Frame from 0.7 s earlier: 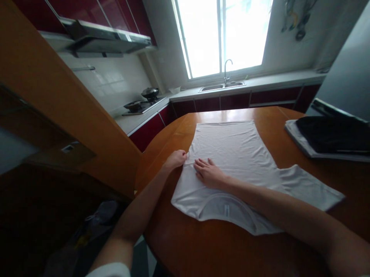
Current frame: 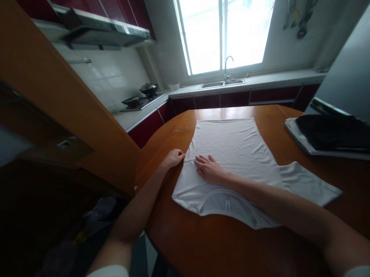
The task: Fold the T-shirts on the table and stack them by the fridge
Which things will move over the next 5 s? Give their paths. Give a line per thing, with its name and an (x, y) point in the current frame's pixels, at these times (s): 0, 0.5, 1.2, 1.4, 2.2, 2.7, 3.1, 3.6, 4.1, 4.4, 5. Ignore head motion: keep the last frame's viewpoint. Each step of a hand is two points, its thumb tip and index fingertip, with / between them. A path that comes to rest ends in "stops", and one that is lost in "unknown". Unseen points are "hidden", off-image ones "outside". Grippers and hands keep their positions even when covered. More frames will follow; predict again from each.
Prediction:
left hand: (185, 156)/(184, 158) (186, 153)/(185, 155) (194, 154)/(194, 157) (200, 159)/(199, 162) (204, 157)/(200, 161) (203, 157)/(201, 160) (204, 159)/(201, 161) (201, 152)/(200, 152) stops
right hand: (198, 170)/(193, 163) (197, 170)/(193, 164) (206, 144)/(201, 140) (232, 132)/(226, 129) (312, 180)/(313, 174) (299, 169)/(290, 160) (269, 164)/(262, 153) (285, 151)/(280, 151) (250, 180)/(253, 179) (251, 177)/(252, 180) (257, 159)/(260, 161)

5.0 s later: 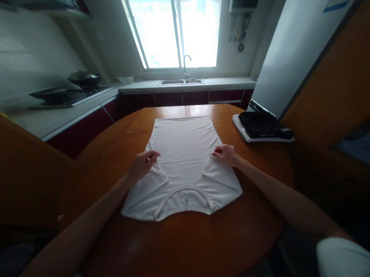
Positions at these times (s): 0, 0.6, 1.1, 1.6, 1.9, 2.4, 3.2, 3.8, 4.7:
left hand: (158, 155)/(159, 156) (158, 155)/(159, 157) (158, 155)/(159, 157) (150, 151)/(152, 153) (148, 151)/(151, 153) (152, 153)/(155, 155) stops
right hand: (212, 153)/(215, 155) (213, 154)/(213, 145) (206, 162)/(211, 150) (211, 157)/(211, 147) (210, 158)/(211, 146) (205, 176)/(208, 178) (206, 165)/(209, 152) (211, 157)/(215, 145) (213, 155)/(211, 152)

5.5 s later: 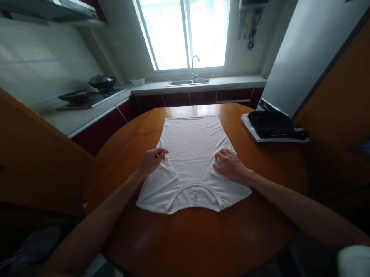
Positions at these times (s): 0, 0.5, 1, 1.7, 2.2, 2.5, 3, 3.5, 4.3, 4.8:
white T-shirt: (194, 158) (194, 158) (194, 159) (194, 158) (194, 159) (193, 162) (192, 161) (193, 151) (194, 147) (193, 147)
left hand: (166, 152)/(168, 154) (157, 176)/(157, 178) (147, 213)/(153, 209) (136, 204)/(152, 199) (139, 207)/(149, 205) (134, 212)/(145, 212) (142, 183)/(142, 185) (157, 156)/(156, 155) (157, 145)/(156, 144) (159, 145)/(161, 141)
right hand: (215, 165)/(215, 160) (232, 169)/(233, 172) (244, 203)/(240, 205) (251, 192)/(238, 190) (250, 194)/(245, 196) (251, 197)/(247, 200) (246, 162)/(245, 165) (226, 145)/(227, 145) (227, 136)/(226, 136) (226, 137)/(224, 137)

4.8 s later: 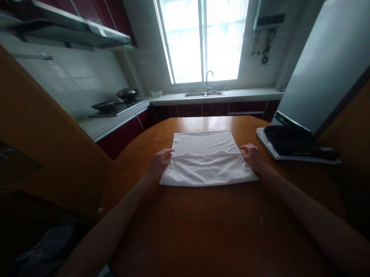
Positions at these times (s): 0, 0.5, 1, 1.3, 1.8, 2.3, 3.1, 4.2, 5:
white T-shirt: (206, 159) (205, 159) (206, 161) (208, 175) (209, 174) stops
left hand: (173, 154)/(176, 151) (183, 178)/(188, 165) (162, 189)/(169, 190) (156, 200)/(162, 198) (171, 170)/(170, 172) (172, 171)/(171, 172) (175, 163)/(172, 169) (197, 181)/(199, 169) (190, 172)/(190, 162)
right hand: (241, 150)/(239, 150) (229, 165)/(225, 157) (255, 184)/(250, 188) (259, 194)/(258, 196) (242, 166)/(249, 170) (245, 167)/(246, 168) (242, 160)/(244, 164) (218, 178)/(216, 163) (228, 168)/(227, 157)

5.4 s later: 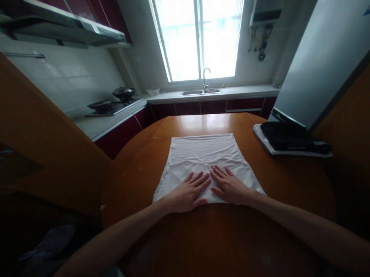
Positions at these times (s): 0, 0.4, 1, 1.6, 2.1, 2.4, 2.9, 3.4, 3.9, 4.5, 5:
white T-shirt: (205, 168) (205, 168) (206, 170) (208, 182) (209, 174) (208, 170) stops
left hand: (207, 203)/(213, 181) (203, 202)/(209, 179) (159, 209)/(166, 198) (146, 214)/(153, 216) (162, 157)/(163, 155) (168, 154)/(168, 156) (178, 152)/(179, 148) (204, 168)/(204, 158) (209, 173)/(213, 162) (202, 166)/(204, 157) (175, 155)/(173, 151)
right hand: (212, 190)/(208, 172) (215, 192)/(210, 172) (257, 203)/(246, 189) (281, 204)/(277, 203) (249, 147)/(247, 148) (241, 146)/(240, 148) (232, 146)/(232, 143) (226, 158)/(228, 149) (220, 159)/(218, 149) (225, 157)/(225, 150) (236, 148)/(238, 143)

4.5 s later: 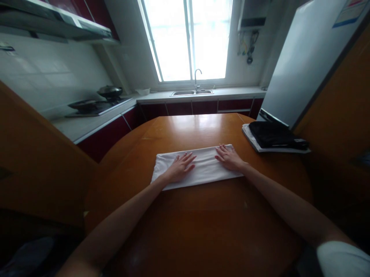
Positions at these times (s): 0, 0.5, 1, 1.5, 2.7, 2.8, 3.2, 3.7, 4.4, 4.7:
white T-shirt: (197, 166) (198, 166) (197, 167) (196, 154) (199, 169) (197, 170) (199, 170) (199, 170) (198, 170) (196, 168)
left hand: (193, 165)/(195, 157) (166, 155)/(164, 152) (165, 154)/(161, 150) (158, 140)/(156, 136) (162, 156)/(160, 155) (163, 155)/(160, 154) (186, 165)/(188, 156) (187, 168)/(187, 157) (185, 167)/(187, 160) (184, 167)/(186, 160)
right hand: (216, 155)/(216, 148) (226, 147)/(228, 142) (224, 147)/(226, 143) (230, 137)/(231, 131) (226, 148)/(228, 144) (227, 148)/(228, 143) (214, 158)/(213, 148) (223, 152)/(225, 145) (228, 154)/(236, 155) (228, 155)/(229, 155)

